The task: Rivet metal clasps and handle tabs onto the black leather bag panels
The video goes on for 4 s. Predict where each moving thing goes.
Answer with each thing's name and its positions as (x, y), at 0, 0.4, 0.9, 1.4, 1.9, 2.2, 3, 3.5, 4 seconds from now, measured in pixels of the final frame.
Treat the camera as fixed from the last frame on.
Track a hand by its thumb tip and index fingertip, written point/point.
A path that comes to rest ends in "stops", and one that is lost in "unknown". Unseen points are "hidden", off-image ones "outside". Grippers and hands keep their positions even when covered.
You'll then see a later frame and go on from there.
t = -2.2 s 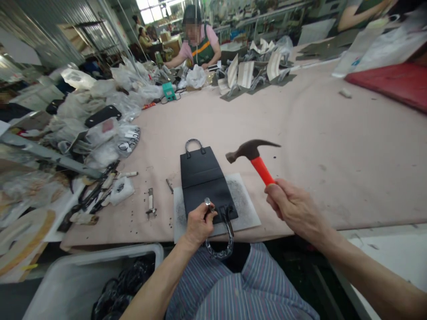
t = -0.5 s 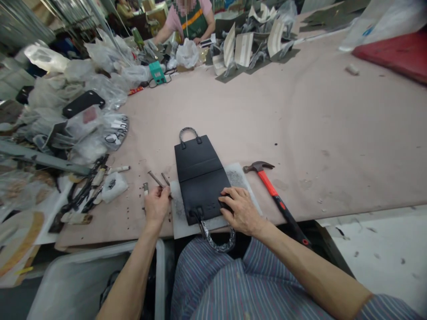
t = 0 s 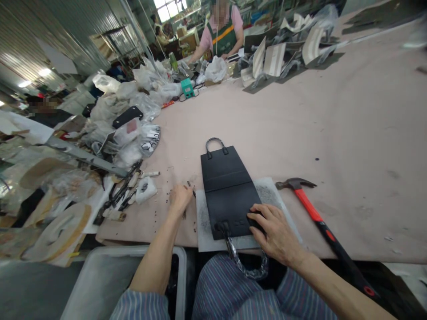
claw hammer with red and black handle: (314, 213) (314, 213) (314, 213) (314, 213) (314, 213) (314, 213) (330, 208) (295, 250) (299, 231)
thin metal punch rod: (191, 187) (189, 182) (227, 215) (233, 217) (236, 219) (237, 219) (237, 217) (237, 220) (235, 222)
left hand: (193, 188)/(189, 193) (193, 185)/(192, 190) (230, 215)/(232, 215) (234, 217)/(237, 218) (236, 220)/(240, 220) stops
right hand: (253, 227)/(248, 218) (253, 226)/(248, 217) (253, 226)/(248, 216) (254, 226)/(249, 217) (254, 227)/(249, 217) (269, 221)/(266, 212) (316, 221)/(321, 233) (304, 248)/(314, 259) (292, 236)/(305, 246)

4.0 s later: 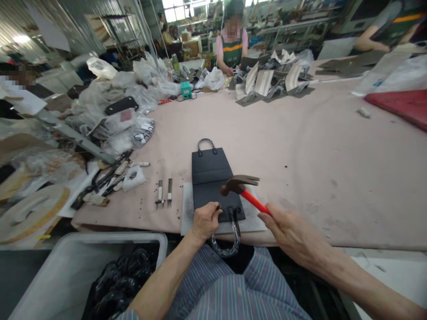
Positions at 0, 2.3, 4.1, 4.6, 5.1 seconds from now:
claw hammer with red and black handle: (265, 211) (274, 200) stops
black leather bag panel with handles: (214, 183) (214, 184) (124, 305) hidden hidden
white plastic cutting board: (230, 207) (230, 207) (230, 207) (230, 207) (215, 206)
left hand: (219, 210)/(223, 210) (147, 149)/(146, 150) outside unknown
right hand: (260, 215)/(268, 223) (228, 219)/(224, 201) (153, 254)/(154, 238) (172, 305)/(169, 301) (241, 208)/(240, 191)

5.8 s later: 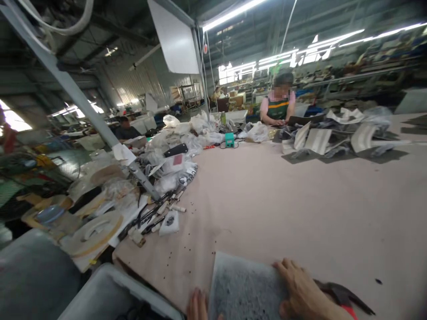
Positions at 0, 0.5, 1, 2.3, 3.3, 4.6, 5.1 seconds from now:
white plastic cutting board: (250, 293) (247, 255) (243, 218) (195, 238) outside outside (425, 252)

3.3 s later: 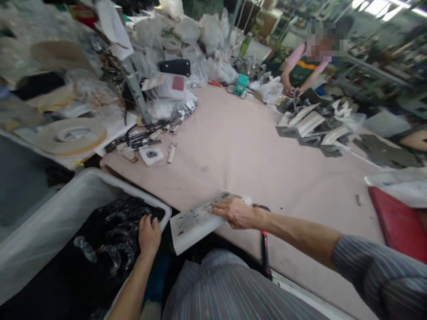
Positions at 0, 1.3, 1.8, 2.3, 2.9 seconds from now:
claw hammer with red and black handle: (264, 236) (264, 236) (264, 236) (264, 229) (208, 193)
white plastic cutting board: (206, 220) (233, 247) (323, 201) (313, 202) (284, 257)
left hand: (155, 218)/(154, 213) (178, 239)/(176, 232) (245, 245)/(248, 239) (264, 251)/(269, 248) (212, 212)/(217, 204)
right hand: (226, 218)/(216, 216) (252, 275)/(252, 265) (335, 222)/(334, 219) (324, 220)/(321, 213) (310, 295)/(295, 265)

